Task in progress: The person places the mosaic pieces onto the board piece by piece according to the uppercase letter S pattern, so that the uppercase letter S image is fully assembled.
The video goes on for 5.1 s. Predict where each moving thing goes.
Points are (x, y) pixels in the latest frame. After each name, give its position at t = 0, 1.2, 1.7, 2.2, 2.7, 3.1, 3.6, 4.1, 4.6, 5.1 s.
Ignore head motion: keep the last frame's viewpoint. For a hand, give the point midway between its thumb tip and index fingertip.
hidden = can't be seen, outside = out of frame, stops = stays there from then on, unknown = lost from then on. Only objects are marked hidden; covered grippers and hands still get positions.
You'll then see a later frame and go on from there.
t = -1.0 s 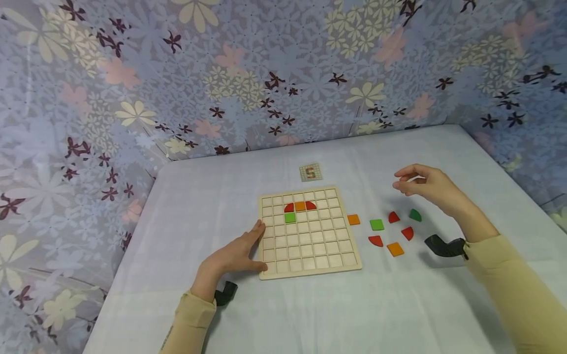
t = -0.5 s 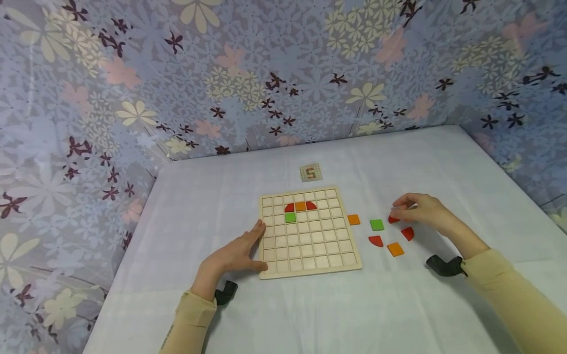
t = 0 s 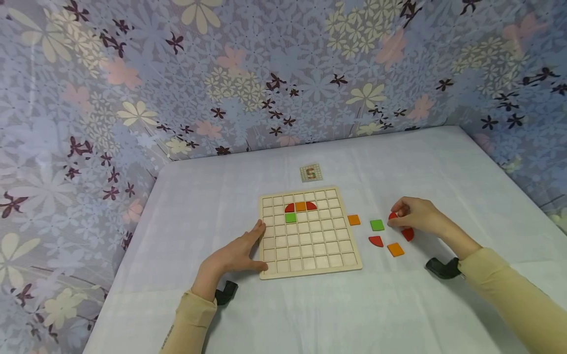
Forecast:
red quarter-circle tile: (392, 215) (393, 198) (369, 170) (324, 173) (294, 194) (288, 210) (288, 226) stops
right hand: (395, 218) (392, 199) (372, 172) (329, 174) (300, 195) (292, 211) (293, 226) stops

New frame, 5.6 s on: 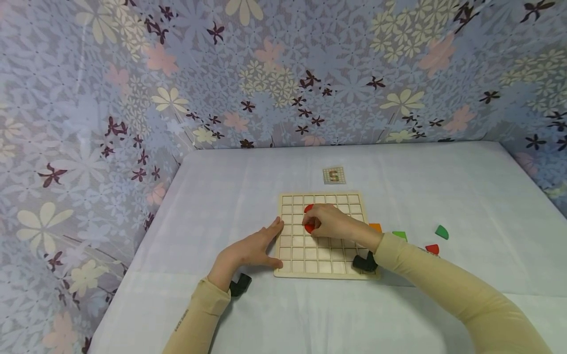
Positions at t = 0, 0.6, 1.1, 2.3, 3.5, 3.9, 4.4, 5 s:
orange square tile: (375, 227) (375, 227) (375, 227) (375, 227) (375, 227) (388, 196) (396, 170) (375, 167)
right hand: (314, 230) (334, 175) (383, 160) (385, 216) (380, 228) (392, 198) (399, 172) (381, 169)

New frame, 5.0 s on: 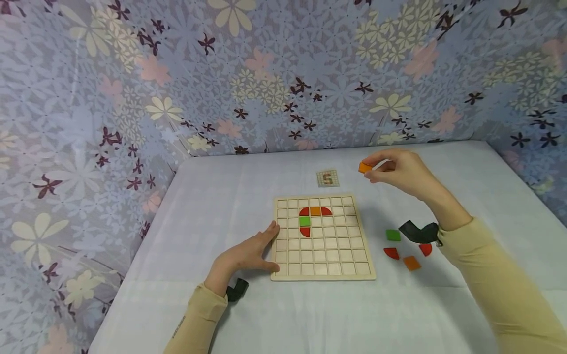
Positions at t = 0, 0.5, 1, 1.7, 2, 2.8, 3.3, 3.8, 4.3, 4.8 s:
orange square tile: (364, 168) (329, 186) (317, 214) (317, 230) stops
right hand: (370, 170) (334, 188) (323, 215) (322, 231) (322, 232) (325, 206) (379, 168) (424, 184) (438, 217) (433, 228)

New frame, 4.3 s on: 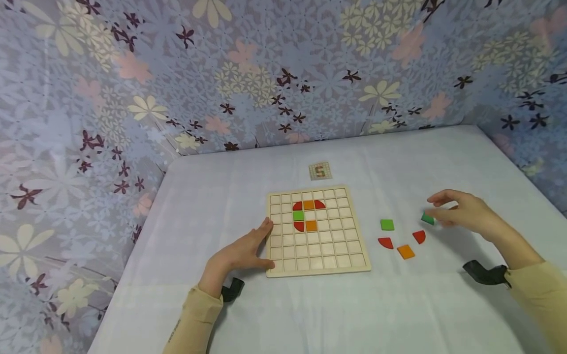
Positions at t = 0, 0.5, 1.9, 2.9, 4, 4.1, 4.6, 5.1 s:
dark green quarter-circle tile: (428, 218) (427, 215) (380, 177) (325, 206) (320, 223) stops
right hand: (430, 205) (425, 217) (380, 178) (327, 207) (324, 225) (324, 225) (324, 226) (325, 199)

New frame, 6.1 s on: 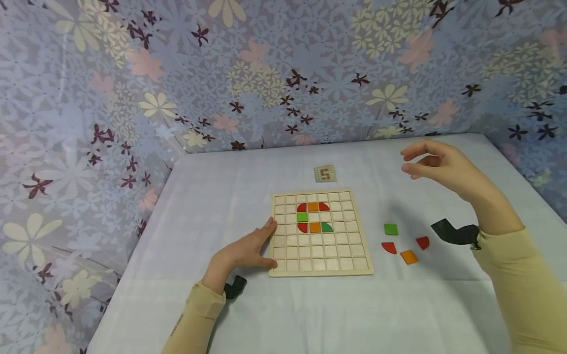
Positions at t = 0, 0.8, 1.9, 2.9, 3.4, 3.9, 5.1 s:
light green square tile: (391, 229) (391, 229) (390, 228) (397, 177) (366, 181) (340, 197) (330, 235)
right hand: (407, 161) (408, 207) (394, 230) (402, 179) (371, 184) (347, 199) (335, 236)

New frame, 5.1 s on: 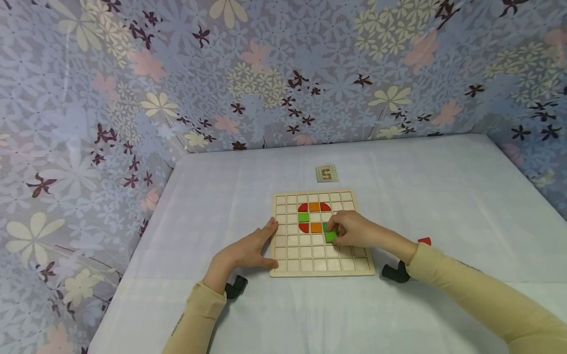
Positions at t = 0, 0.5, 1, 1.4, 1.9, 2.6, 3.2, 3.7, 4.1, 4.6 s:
right hand: (336, 237) (336, 238) (336, 237) (349, 196) (394, 178) (431, 207) (430, 231) (426, 241) (423, 244) (424, 245)

